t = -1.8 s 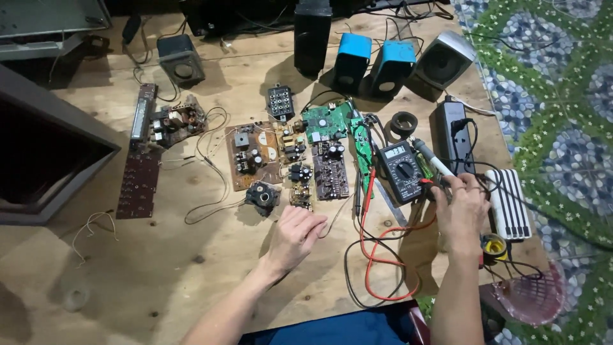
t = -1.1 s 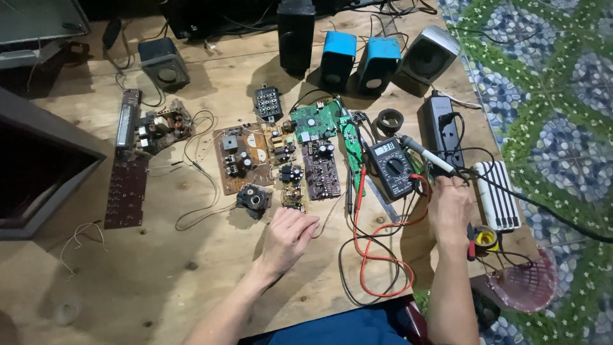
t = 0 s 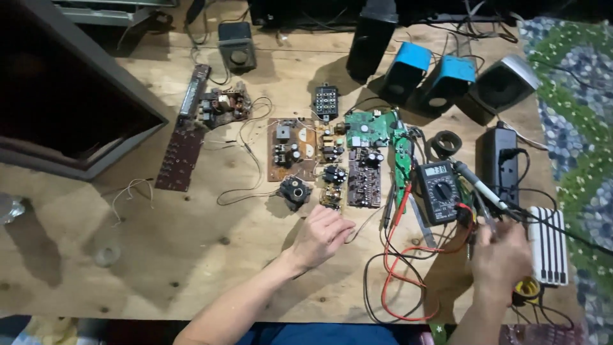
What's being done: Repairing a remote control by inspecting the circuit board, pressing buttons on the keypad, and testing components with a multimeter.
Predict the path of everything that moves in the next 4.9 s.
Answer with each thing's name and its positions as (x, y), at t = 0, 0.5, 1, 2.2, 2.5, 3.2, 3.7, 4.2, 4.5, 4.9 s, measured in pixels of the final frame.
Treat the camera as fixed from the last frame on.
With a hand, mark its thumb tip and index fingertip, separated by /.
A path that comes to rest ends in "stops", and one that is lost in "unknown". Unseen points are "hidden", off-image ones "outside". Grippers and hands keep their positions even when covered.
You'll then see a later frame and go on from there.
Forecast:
small clear-handled screwdriver: (487, 217) (416, 199) (352, 100) (333, 80) (328, 82) (327, 83) (310, 90) hidden hidden hidden
black keypad-like module: (326, 102) (326, 102) (326, 102) (322, 109) (320, 109) (320, 108) (320, 110) (318, 111) (318, 112) (319, 105)
left hand: (350, 229)/(352, 225) (339, 224)/(339, 221) (299, 115)/(299, 101) (318, 120)/(320, 93) (319, 120)/(322, 95) (318, 120)/(322, 98) stops
right hand: (489, 229)/(501, 228) (402, 206)/(408, 197) (359, 87)/(360, 89) (327, 79)/(330, 79) (318, 87)/(323, 85) (318, 87)/(323, 86) (311, 92)/(305, 81) (305, 85)/(311, 87) (311, 77)/(303, 93) (307, 86)/(316, 119)

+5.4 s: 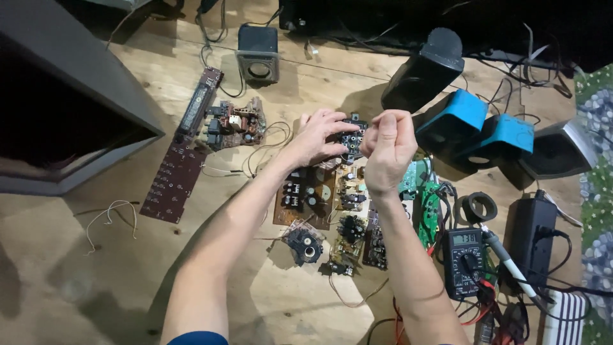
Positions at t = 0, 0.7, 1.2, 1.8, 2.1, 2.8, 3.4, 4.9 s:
small clear-handled screwdriver: (368, 131) (371, 135) (369, 135) (367, 135) hidden hidden hidden (351, 142)
left hand: (347, 151)/(356, 130) (348, 153)/(357, 130) (347, 152)/(356, 130) (347, 153)/(356, 131) (347, 154)/(356, 132) (346, 153)/(356, 131) (347, 154)/(352, 132) (346, 165)/(351, 133)
right hand: (395, 116)/(373, 121) (401, 113)/(386, 114) (381, 114)/(368, 108) (405, 119)/(398, 110) (396, 121)/(386, 113) (359, 120)/(365, 109) (364, 123)/(347, 123) (348, 146)/(341, 133)

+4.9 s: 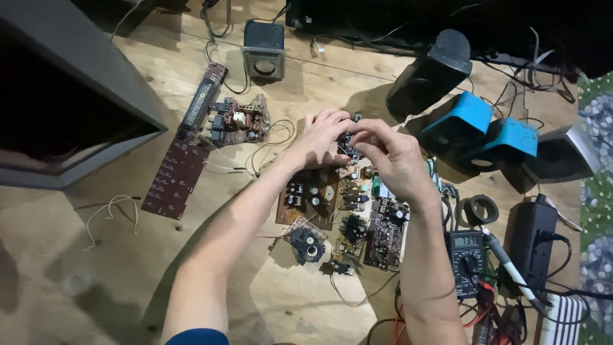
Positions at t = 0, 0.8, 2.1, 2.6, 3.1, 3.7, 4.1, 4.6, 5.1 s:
small clear-handled screwdriver: (357, 141) (364, 135) (372, 133) (369, 136) (381, 135) (373, 145) stops
right hand: (354, 145)/(348, 132) (361, 138)/(360, 132) (365, 126)/(367, 129) (358, 138)/(350, 123) (377, 122)/(367, 116) (414, 119)/(389, 148) (406, 119)/(383, 150) (372, 132)/(362, 160) (357, 135)/(347, 147)

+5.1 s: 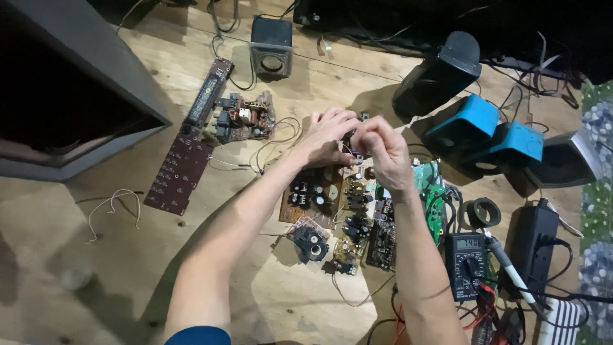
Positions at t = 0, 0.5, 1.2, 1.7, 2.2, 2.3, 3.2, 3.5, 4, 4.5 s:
small clear-handled screwdriver: (376, 140) (376, 138) (403, 140) (402, 123) (410, 120) (407, 121) (405, 98) (394, 102) stops
left hand: (353, 164)/(359, 130) (353, 164)/(362, 131) (359, 166)/(363, 116) (361, 154)/(363, 120) (356, 153)/(361, 120) (355, 153)/(360, 120) (356, 156)/(361, 124) (351, 155)/(358, 119) stops
right hand: (363, 134)/(352, 145) (406, 125)/(387, 128) (426, 98)/(421, 98) (428, 94)/(397, 103) (432, 98)/(424, 99) (429, 99)/(421, 103) (419, 79)/(413, 82) (402, 86)/(399, 89) (395, 90)/(396, 94) (393, 91)/(392, 96)

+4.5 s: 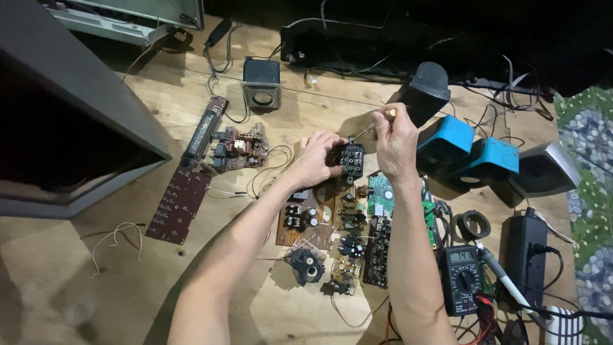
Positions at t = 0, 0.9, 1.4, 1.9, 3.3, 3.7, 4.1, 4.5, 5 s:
small clear-handled screwdriver: (374, 126) (365, 127) (365, 127) (376, 122) (372, 149) (363, 157) (359, 159) (363, 155) hidden
right hand: (374, 113)/(374, 117) (356, 120)/(358, 100) (363, 113)/(368, 112) (387, 103)/(391, 96) (373, 146)/(369, 141) (357, 160)/(354, 154) (355, 162)/(351, 155) (355, 155)/(356, 152) (363, 149)/(350, 162)

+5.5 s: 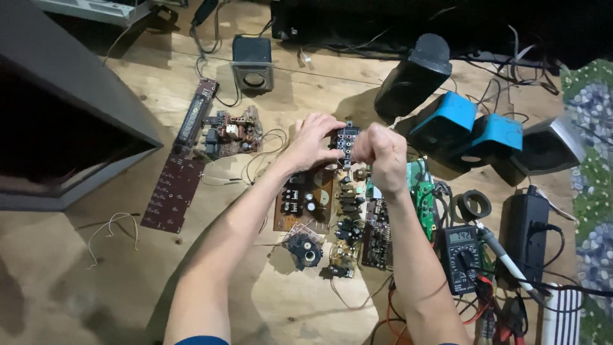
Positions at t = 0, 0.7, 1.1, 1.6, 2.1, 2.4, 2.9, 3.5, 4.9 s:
right hand: (376, 124)/(364, 158) (382, 122)/(363, 125) (368, 127)/(360, 124) (389, 121)/(372, 155) (379, 126)/(358, 139) (358, 133)/(342, 154) (367, 133)/(353, 140) (355, 136)/(367, 145) (343, 142)/(352, 129)

